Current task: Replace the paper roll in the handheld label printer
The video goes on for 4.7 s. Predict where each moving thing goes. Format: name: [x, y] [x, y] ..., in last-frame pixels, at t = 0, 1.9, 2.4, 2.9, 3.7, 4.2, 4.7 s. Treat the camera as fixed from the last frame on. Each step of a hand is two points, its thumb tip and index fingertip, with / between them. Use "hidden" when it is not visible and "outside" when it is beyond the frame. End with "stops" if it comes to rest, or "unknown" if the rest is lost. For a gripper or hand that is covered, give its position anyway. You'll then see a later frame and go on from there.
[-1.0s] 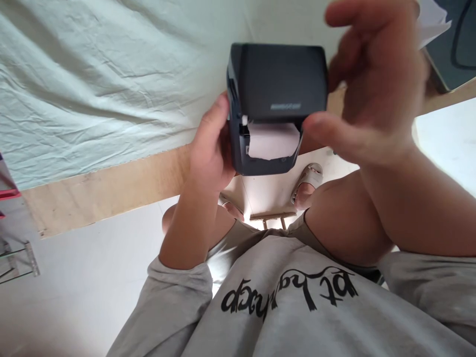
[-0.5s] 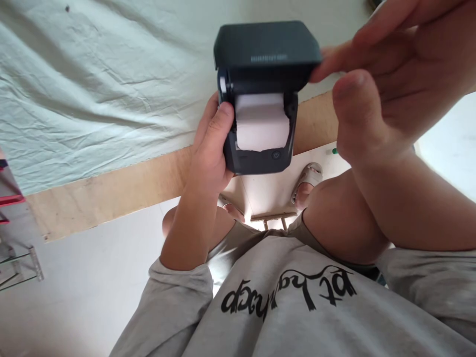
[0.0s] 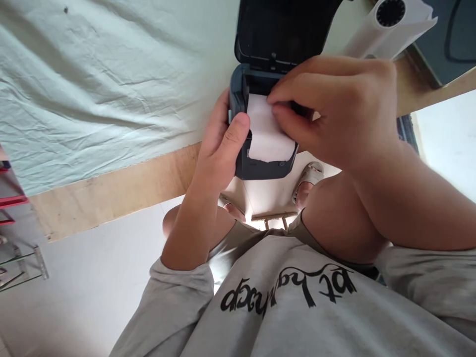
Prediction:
white paper roll with narrow core: [269, 121] [312, 68] stops
white paper roll with wide black core: [381, 30] [382, 36] [353, 56] [283, 94] [266, 123] [269, 148] [265, 155]
left hand: [239, 106]/[261, 90] [233, 98]/[243, 83] [232, 101]/[243, 85] [242, 115]/[250, 91] [257, 143]/[235, 77] [252, 149]/[234, 77] [244, 117]/[253, 97]
right hand: [286, 109]/[274, 102] [339, 77]/[368, 3] [340, 86]/[355, 11] [288, 124]/[279, 75] [289, 144]/[284, 121] [317, 92]/[325, 124] unknown

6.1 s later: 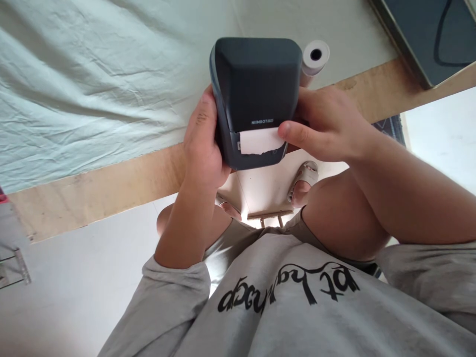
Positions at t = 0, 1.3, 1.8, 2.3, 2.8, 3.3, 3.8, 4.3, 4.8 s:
dark handheld label printer: [257, 101] [269, 97] [266, 103] [265, 100] stops
white paper roll with narrow core: [314, 60] [314, 60] [314, 60] [314, 60] [314, 60] [314, 82] [293, 88] [266, 96] [266, 114]
white paper roll with wide black core: [261, 141] [267, 114] [322, 70] [387, 18] [371, 9] stops
left hand: [202, 86]/[238, 86] [234, 101]/[258, 88] [232, 95]/[257, 93] [230, 89]/[257, 89] [229, 89]/[256, 86] [232, 91]/[253, 90] [235, 91]/[252, 89] [239, 106]/[252, 92] [257, 138]/[235, 68]
right hand: [275, 129]/[285, 124] [284, 108]/[277, 96] unknown

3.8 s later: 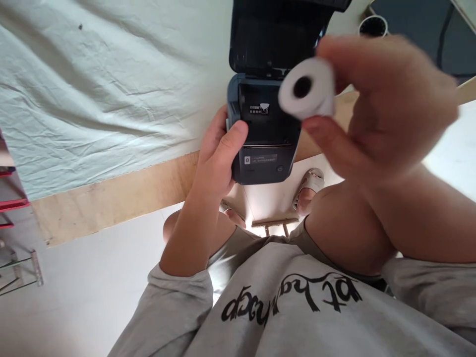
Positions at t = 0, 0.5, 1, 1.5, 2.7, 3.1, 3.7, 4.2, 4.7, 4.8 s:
dark handheld label printer: [265, 119] [266, 118] [264, 118] [267, 127] [261, 124] [259, 126] [265, 117] [274, 124] [267, 118] [266, 118]
white paper roll with narrow core: [294, 107] [268, 117] [268, 132] [272, 155] [264, 155] [261, 156] [268, 125] [273, 136] [395, 47] [393, 47]
left hand: [238, 112]/[255, 107] [242, 125]/[255, 109] [260, 153]/[239, 89] [260, 164]/[236, 91] [218, 112]/[247, 109] [223, 115]/[237, 127] [229, 116]/[256, 109] [243, 120]/[264, 121] [237, 111]/[260, 108] [236, 112]/[258, 106]

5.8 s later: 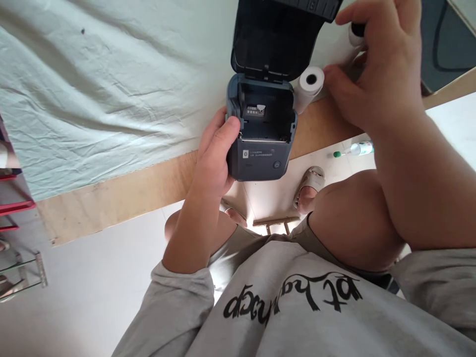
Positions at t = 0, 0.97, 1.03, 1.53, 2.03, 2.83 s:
white paper roll with wide black core: [350, 42] [290, 94] [283, 93] [255, 128] [262, 133] [260, 155]
left hand: [232, 112]/[254, 108] [244, 118]/[249, 104] [244, 117]/[249, 103] [247, 126]/[245, 98] [256, 142]/[244, 95] [247, 122]/[250, 106]
right hand: [332, 80]/[339, 21] [288, 127]/[286, 76] [288, 123]/[286, 78] [274, 149]/[273, 144] unknown

